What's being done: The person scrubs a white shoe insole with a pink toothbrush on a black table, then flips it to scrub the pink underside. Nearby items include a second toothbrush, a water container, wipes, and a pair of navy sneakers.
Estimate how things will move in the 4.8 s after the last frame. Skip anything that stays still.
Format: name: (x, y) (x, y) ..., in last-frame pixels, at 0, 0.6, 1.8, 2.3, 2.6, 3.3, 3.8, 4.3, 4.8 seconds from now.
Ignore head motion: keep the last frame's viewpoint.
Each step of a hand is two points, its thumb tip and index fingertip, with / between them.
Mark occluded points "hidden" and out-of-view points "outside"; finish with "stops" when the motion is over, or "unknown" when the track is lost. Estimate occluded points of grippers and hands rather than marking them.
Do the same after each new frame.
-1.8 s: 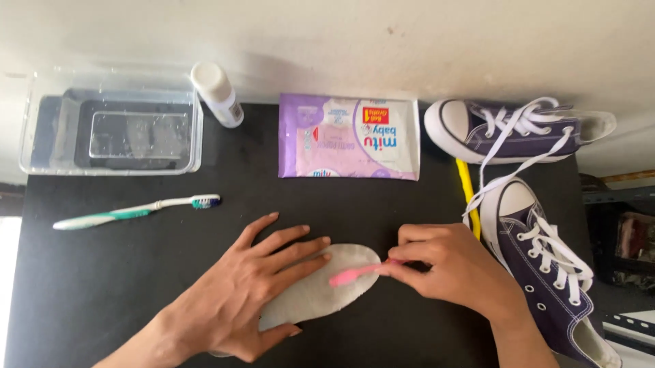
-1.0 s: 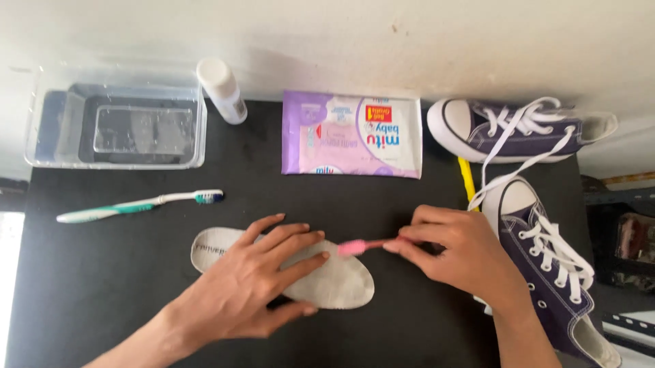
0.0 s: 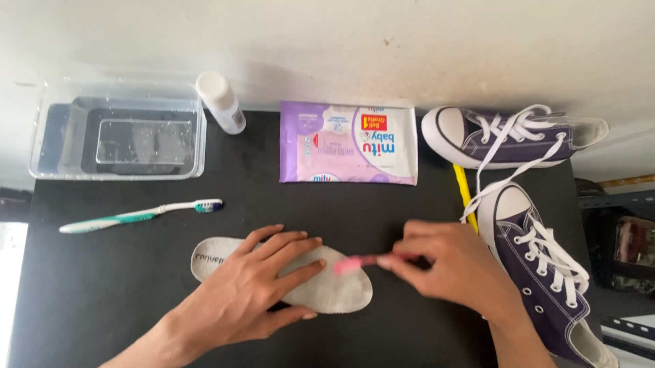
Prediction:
white shoe insole: (283, 274) (282, 277) (292, 290) (293, 288) stops
pink toothbrush: (399, 257) (403, 239) (389, 264) (382, 274) (386, 276) (388, 263) (399, 250) (396, 244) (407, 232)
left hand: (316, 313)/(323, 266) (309, 324)/(324, 268) (312, 323)/(321, 264) (313, 320)/(323, 257) (313, 320)/(329, 248) (313, 318)/(327, 250) stops
right hand: (381, 260)/(395, 266) (388, 238)/(399, 239) (372, 262)/(388, 266) (362, 273)/(386, 274) (364, 278)/(389, 278) (365, 266)/(392, 266) (377, 252)/(405, 255) (376, 239)/(407, 250) (388, 227)/(417, 237)

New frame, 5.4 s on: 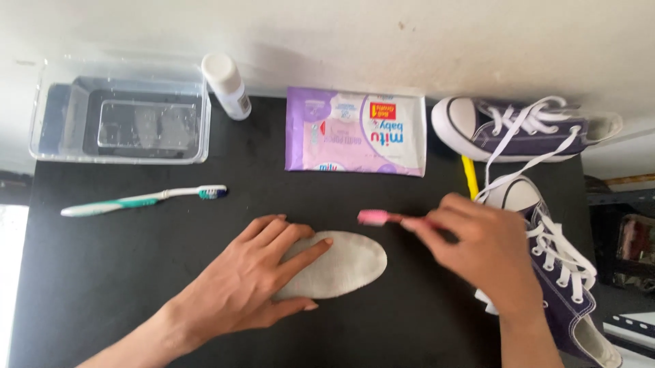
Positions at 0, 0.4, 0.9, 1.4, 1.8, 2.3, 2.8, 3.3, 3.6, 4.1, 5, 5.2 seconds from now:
white shoe insole: (297, 275) (295, 274) (296, 274) (294, 274) (295, 275) (289, 252) (291, 252) (290, 255) (290, 257) (296, 292) (320, 287) (332, 279)
pink toothbrush: (422, 223) (419, 229) (422, 229) (416, 240) (411, 242) (414, 247) (421, 224) (422, 240) (421, 220) (424, 213) (410, 220) (395, 256)
left hand: (315, 305)/(328, 242) (315, 303)/(327, 243) (316, 303)/(326, 244) (316, 304)/(326, 244) (316, 305)/(327, 244) (304, 285)/(326, 248) (306, 282)/(324, 250) (301, 286)/(326, 255) (302, 285)/(325, 256) (320, 334)/(323, 254) (314, 280)/(322, 252) (316, 285)/(327, 251)
right hand: (404, 219)/(431, 227) (398, 226)/(430, 240) (403, 227)/(430, 240) (391, 244)/(417, 246) (390, 243)/(415, 246) (392, 251)/(421, 253) (399, 221)/(427, 230) (402, 243)/(424, 244) (401, 219)/(428, 227) (410, 208)/(436, 219) (387, 217)/(423, 226) (369, 262)/(405, 260)

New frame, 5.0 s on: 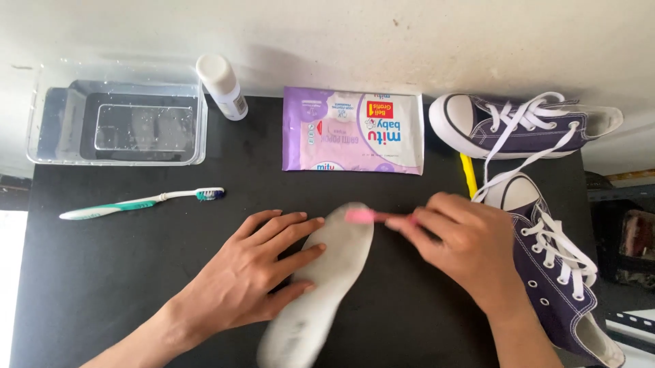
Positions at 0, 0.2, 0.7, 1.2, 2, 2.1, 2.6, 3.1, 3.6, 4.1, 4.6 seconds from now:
white shoe insole: (319, 288) (331, 280) (332, 279) (334, 278) (336, 278) (341, 274) (343, 270) (352, 263) (358, 255) (364, 205) (350, 242)
pink toothbrush: (409, 220) (394, 256) (406, 250) (404, 257) (392, 257) (411, 215) (388, 230) (407, 218) (401, 225) (405, 223) (395, 245)
left hand: (313, 281)/(321, 253) (315, 286)/(326, 252) (311, 285)/(326, 250) (313, 286)/(327, 248) (312, 287)/(326, 246) (311, 286)/(325, 246) (311, 286)/(330, 232) (312, 284)/(329, 233) (316, 280)/(325, 243) (319, 275)/(320, 237) (315, 281)/(327, 244)
right hand: (386, 217)/(422, 226) (368, 263)/(404, 260) (387, 255)/(405, 252) (382, 267)/(396, 263) (369, 262)/(394, 260) (391, 209)/(425, 225) (366, 228)/(399, 236) (387, 213)/(423, 227) (383, 223)/(415, 232) (390, 216)/(418, 230) (376, 245)/(403, 246)

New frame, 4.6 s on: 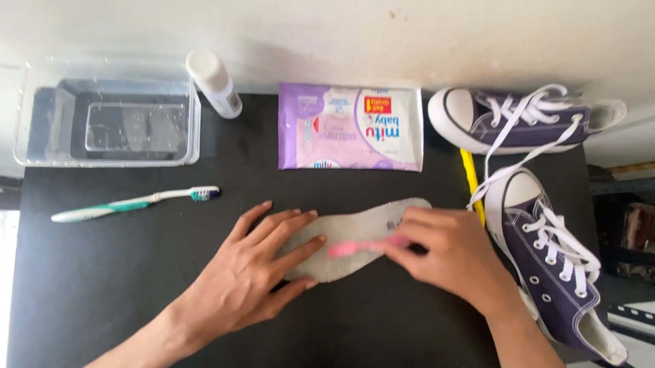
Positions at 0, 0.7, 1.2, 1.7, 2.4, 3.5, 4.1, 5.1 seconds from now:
white shoe insole: (348, 241) (351, 242) (354, 249) (354, 253) (354, 254) (340, 253) (337, 257) (328, 301)
pink toothbrush: (394, 243) (423, 202) (400, 212) (395, 218) (390, 221) (395, 239) (373, 242) (379, 248)
left hand: (313, 281)/(324, 243) (312, 282)/(320, 245) (314, 286)/(316, 237) (314, 289)/(318, 236) (313, 289)/(319, 234) (320, 312)/(300, 295) (317, 298)/(284, 299) (321, 302)/(309, 286)
right hand: (375, 244)/(402, 245) (406, 195)/(435, 210) (383, 204)/(413, 221) (383, 214)/(407, 222) (374, 219)/(401, 233) (376, 241)/(400, 243) (361, 240)/(378, 243) (365, 251)/(383, 250)

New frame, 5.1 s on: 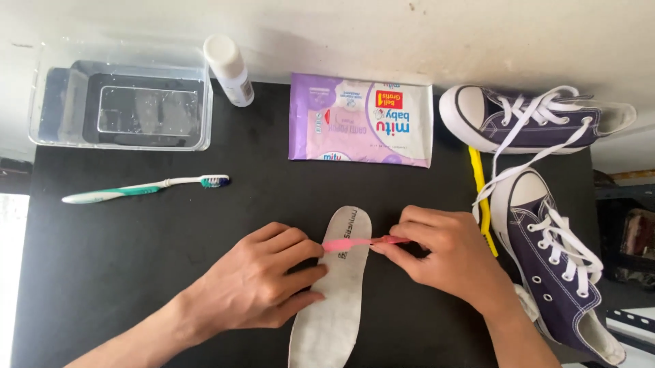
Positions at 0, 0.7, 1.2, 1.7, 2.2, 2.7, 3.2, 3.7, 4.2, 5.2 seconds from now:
white shoe insole: (336, 290) (336, 277) (334, 277) (334, 275) (335, 277) (335, 277) (335, 277) (339, 276) (342, 279) (345, 276)
pink toothbrush: (387, 240) (389, 266) (414, 198) (387, 280) (399, 229) (400, 232) (382, 270) (384, 259) (410, 214) (397, 239)
left hand: (329, 291)/(317, 275) (322, 285)/(342, 230) (323, 285)/(343, 231) (323, 298)/(344, 232) (312, 342)/(345, 239) (317, 307)/(340, 239) (311, 313)/(343, 247) (319, 310)/(342, 227) (318, 310)/(338, 227) (321, 300)/(339, 223)
right hand: (374, 243)/(391, 243) (374, 272)/(389, 269) (410, 193)/(425, 205) (372, 297)/(392, 286) (383, 236)/(401, 227) (386, 224)/(412, 236) (374, 249)/(401, 267) (376, 246)/(387, 255) (398, 212)/(410, 218) (380, 238)/(398, 236)

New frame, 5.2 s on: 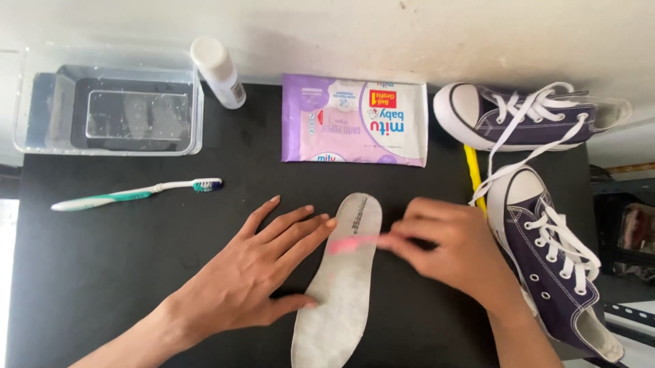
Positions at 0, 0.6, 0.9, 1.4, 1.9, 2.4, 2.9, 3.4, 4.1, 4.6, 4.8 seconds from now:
white shoe insole: (341, 278) (343, 276) (343, 274) (349, 269) (347, 269) (343, 285) (359, 293) (354, 286) (367, 288) (367, 288) (373, 283)
pink toothbrush: (392, 240) (421, 198) (403, 215) (404, 223) (416, 198) (402, 196) (403, 186) (408, 191) (403, 190) (405, 193) (410, 194)
left hand: (317, 303)/(333, 225) (316, 302)/(334, 228) (317, 299)/(335, 232) (323, 295)/(339, 231) (323, 299)/(335, 237) (322, 306)/(337, 248) (341, 319)/(350, 247) (336, 280)/(367, 252) outside unknown
right hand: (375, 240)/(393, 237) (406, 193)/(426, 201) (389, 215)/(410, 218) (382, 226)/(407, 223) (400, 195)/(425, 206) (392, 196)/(403, 195) (399, 186)/(418, 198) (398, 186)/(412, 193) (391, 189)/(397, 186) (392, 194)/(395, 185) (397, 190)/(403, 186)

